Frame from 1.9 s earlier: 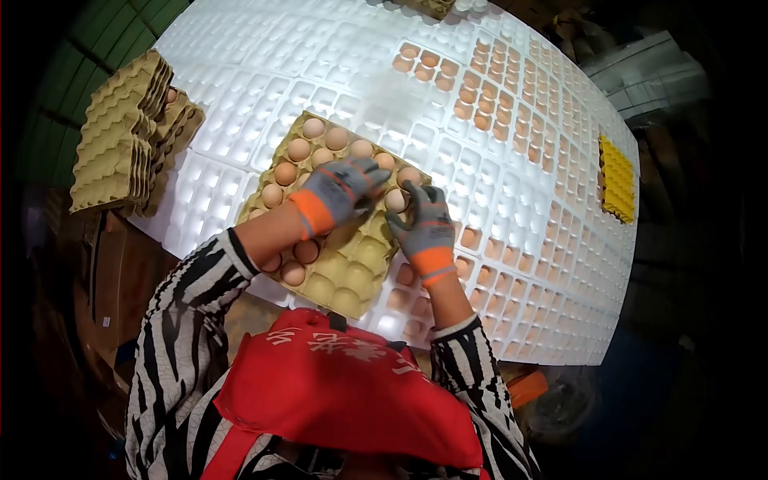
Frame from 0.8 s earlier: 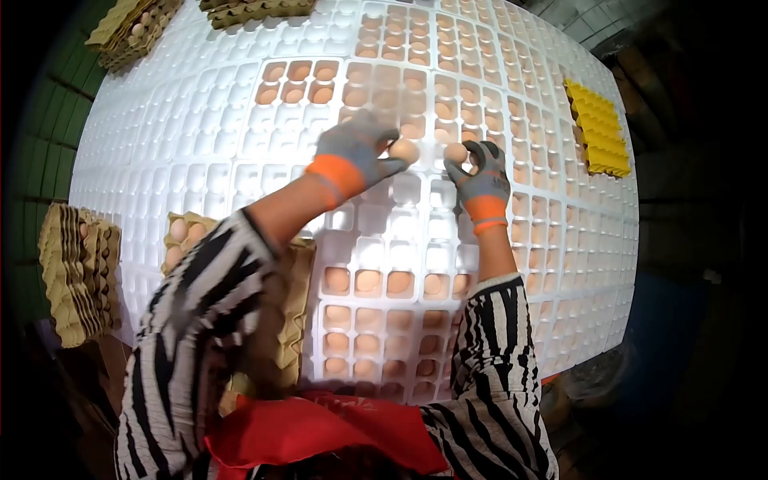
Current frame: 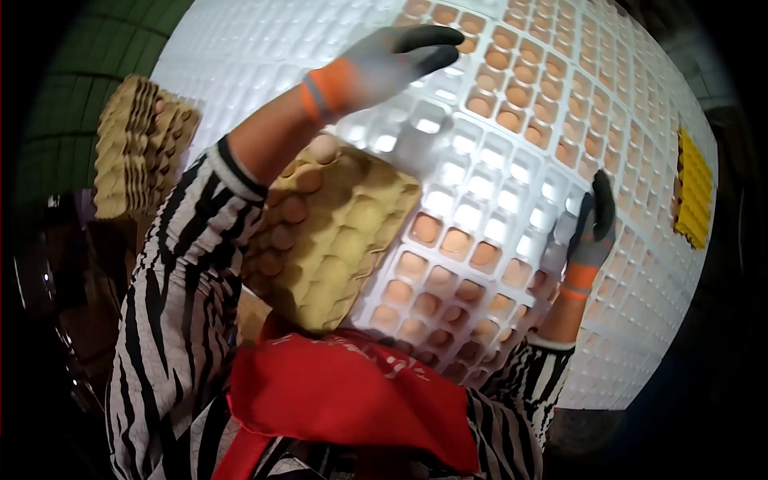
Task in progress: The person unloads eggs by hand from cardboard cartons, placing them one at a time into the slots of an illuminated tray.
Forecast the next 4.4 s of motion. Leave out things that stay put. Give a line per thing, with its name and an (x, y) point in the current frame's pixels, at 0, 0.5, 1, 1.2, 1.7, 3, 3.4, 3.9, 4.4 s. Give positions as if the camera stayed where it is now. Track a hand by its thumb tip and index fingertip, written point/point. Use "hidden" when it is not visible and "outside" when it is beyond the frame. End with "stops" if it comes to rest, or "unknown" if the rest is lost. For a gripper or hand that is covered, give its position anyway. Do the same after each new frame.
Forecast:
handful of brown eggs: hidden (250, 262) (230, 237) (244, 227) (281, 205) (499, 146) stops
handful of brown eggs: hidden hidden (270, 298) (265, 277) (291, 206) (566, 197) hidden hidden hidden
handful of brown eggs: hidden hidden hidden hidden hidden hidden hidden (226, 166) (268, 149)
handful of brown eggs: hidden hidden hidden hidden hidden hidden hidden (324, 210) (351, 174)
left hand: (455, 61)/(459, 41) (223, 285)/(230, 268) (211, 265)/(213, 245) (241, 259)/(244, 242) (250, 226)/(257, 203) (493, 137)/(498, 103) (211, 219)/(211, 194) (225, 177)/(233, 146) (257, 168)/(271, 145)
right hand: (590, 198)/(602, 176) (246, 305)/(242, 279) (249, 293)/(256, 270) (248, 283)/(258, 254) (273, 241)/(286, 222) (592, 209)/(603, 192) (296, 259)/(295, 227) (292, 199)/(321, 170) (316, 160)/(337, 134)

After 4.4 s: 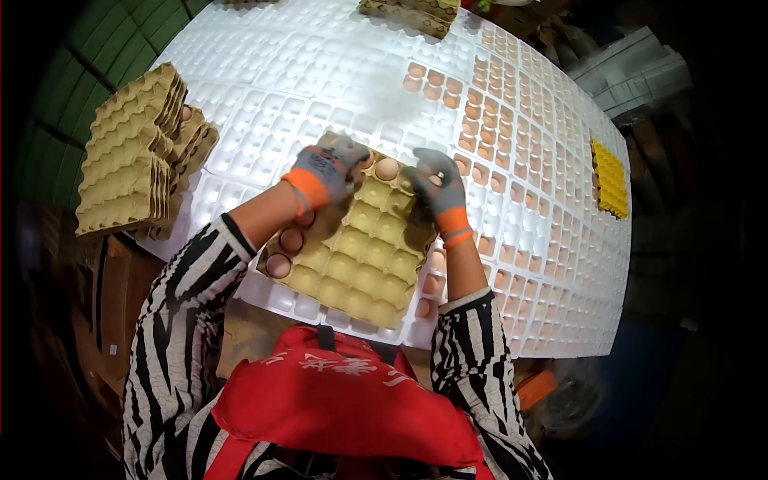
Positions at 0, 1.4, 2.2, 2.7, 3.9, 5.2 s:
handful of brown eggs: hidden hidden (281, 262) (298, 214) (331, 171) (492, 224)
handful of brown eggs: hidden hidden hidden (313, 193) (524, 242) (528, 238)
left hand: (351, 176)/(364, 159) (465, 181)/(465, 168) (295, 274)/(272, 245) (303, 250)/(286, 227) (341, 196)/(343, 182) (490, 235)/(490, 218)
right hand: (412, 170)/(419, 155) (537, 219)/(541, 206) (328, 180)/(304, 165) (321, 199)/(306, 179) (521, 245)/(530, 236) (536, 235)/(534, 224)

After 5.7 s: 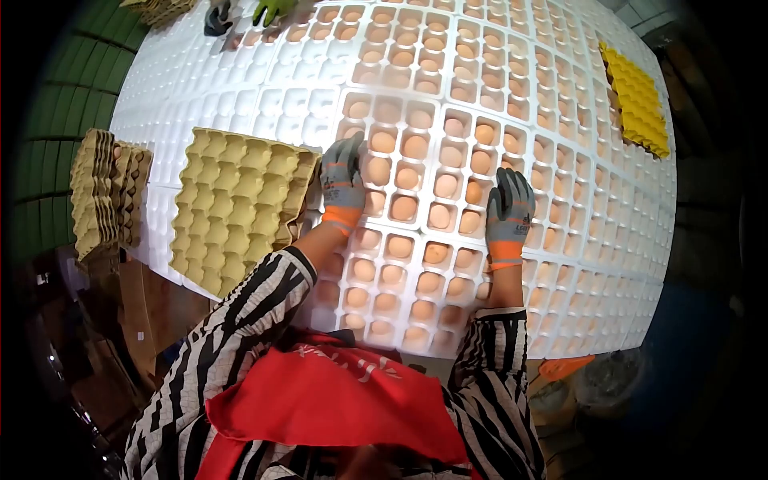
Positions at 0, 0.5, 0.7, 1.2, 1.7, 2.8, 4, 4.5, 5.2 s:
cardboard egg carton: (240, 206) (240, 206) (240, 206) (163, 198) (81, 202) stops
cardboard egg carton: hidden hidden hidden hidden (128, 249) (257, 209) (429, 231) stops
left hand: (355, 164)/(361, 136) (186, 206)/(172, 180) (169, 224)/(158, 216) (121, 272)/(104, 238) (76, 246)/(73, 239) (200, 203)/(206, 191) (352, 301)/(366, 285) (375, 308)/(387, 289) (346, 270)/(346, 251)
right hand: (497, 192)/(502, 172) (364, 188)/(371, 164) (330, 236)/(334, 215) (209, 273)/(231, 215) (85, 207)/(90, 171) (289, 235)/(308, 229) (408, 314)/(401, 292) (416, 290)/(424, 258) (377, 283)/(386, 253)

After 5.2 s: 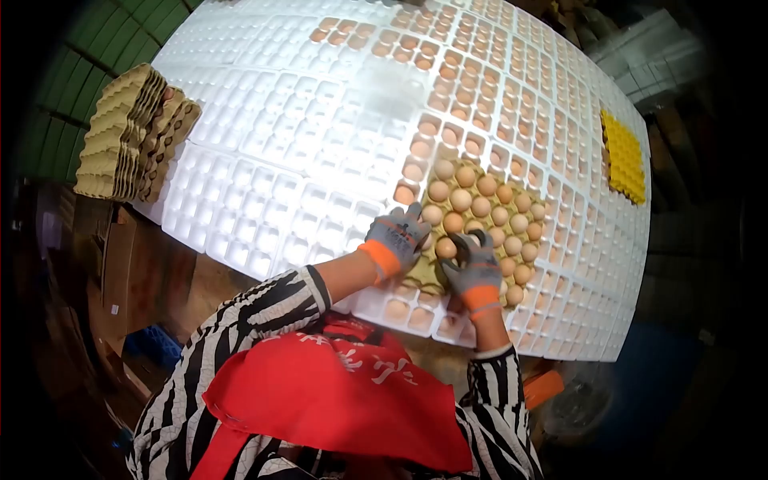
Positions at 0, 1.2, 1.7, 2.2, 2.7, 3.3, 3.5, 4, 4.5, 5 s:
handful of brown eggs: (474, 240) (394, 53) hidden hidden hidden hidden hidden hidden hidden hidden
handful of brown eggs: hidden hidden hidden (434, 214) (463, 198) (337, 70) (340, 70) (329, 72) hidden hidden
handful of brown eggs: hidden hidden hidden (512, 236) (526, 203) (412, 95) (362, 71) (388, 89) (388, 89) hidden
left hand: (418, 250)/(419, 235) (317, 41)/(320, 31) (390, 162)/(408, 136) (445, 222)/(454, 202) (451, 206)/(464, 194) (344, 75)/(333, 60) (338, 78)/(330, 63) (310, 59)/(316, 49) (382, 122)/(393, 99) (439, 183)/(447, 171)
right hand: (445, 262)/(455, 238) (405, 61)/(402, 47) (495, 229)/(498, 204) (513, 241)/(513, 223) (523, 208)/(525, 191) (406, 99)/(416, 83) (355, 75)/(369, 62) (404, 86)/(400, 73) (515, 253)/(520, 236) (519, 294)/(522, 276)

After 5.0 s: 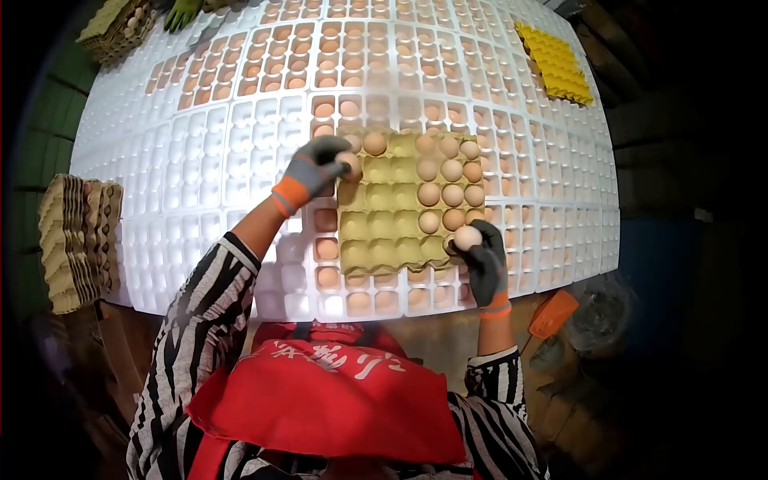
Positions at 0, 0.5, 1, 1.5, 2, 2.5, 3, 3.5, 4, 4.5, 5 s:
handful of brown eggs: (348, 164) (351, 131) (360, 127) (216, 120) (198, 122) (198, 122) (198, 122) (198, 122) (198, 122) hidden hidden
handful of brown eggs: (468, 238) (472, 217) (437, 172) (238, 113) (266, 111) (266, 111) (266, 111) (266, 111) (266, 111) hidden hidden
handful of brown eggs: hidden hidden hidden hidden hidden hidden (438, 219) (459, 194) (436, 182) (199, 139) (193, 147)
handful of brown eggs: hidden hidden hidden hidden hidden (471, 243) (505, 244) (518, 211) (499, 193) (230, 137) (280, 123)
left hand: (342, 164)/(348, 148) (350, 132)/(355, 109) (360, 140)/(345, 118) (211, 128)/(206, 114) (189, 121)/(192, 105) (381, 231)/(388, 198) (446, 223)/(448, 207) (456, 202)/(468, 180) (435, 195)/(429, 167) (199, 144)/(187, 130) (167, 141)/(164, 125)
right hand: (473, 247)/(471, 226) (469, 222)/(468, 200) (434, 181)/(440, 165) (232, 117)/(237, 101) (267, 109)/(261, 93) (482, 258)/(483, 232) (494, 243)/(502, 220) (514, 214)/(514, 190) (492, 200)/(501, 182) (228, 148)/(229, 125) (277, 109)/(278, 97)

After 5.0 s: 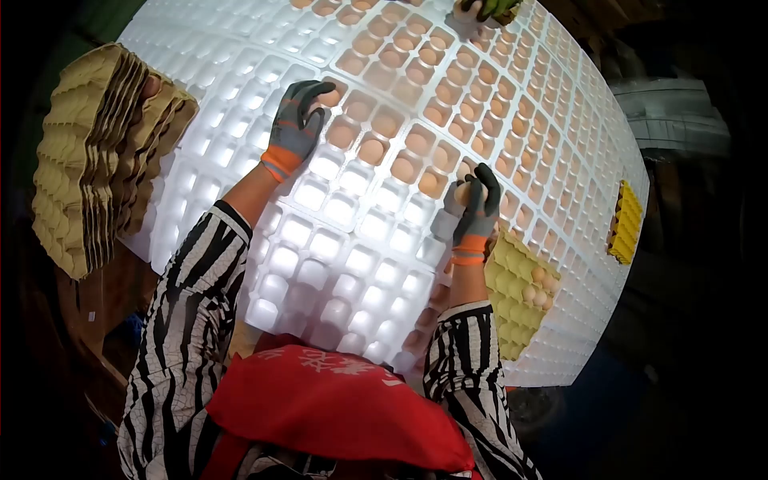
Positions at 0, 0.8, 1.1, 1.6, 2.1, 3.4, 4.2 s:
cardboard egg carton: (516, 292) (516, 292) (516, 292) (516, 292) (516, 292) (516, 292) (538, 296)
handful of brown eggs: (462, 192) (435, 187) (435, 187) (435, 187) hidden hidden hidden
handful of brown eggs: hidden (547, 308) (538, 299) (554, 302) hidden (333, 169) hidden
handful of brown eggs: hidden (552, 305) (558, 307) (571, 300) (562, 290) (416, 212) hidden
left hand: (320, 109)/(329, 85) (513, 307)/(529, 291) (531, 301)/(538, 291) (551, 303)/(554, 289) (536, 275)/(537, 267) (310, 143)/(321, 121) (446, 391)/(441, 345)
right hand: (474, 184)/(478, 168) (549, 328)/(560, 316) (556, 315)/(566, 303) (570, 302)/(575, 290) (558, 296)/(569, 284) (487, 248)/(496, 228) (565, 361)/(575, 336)

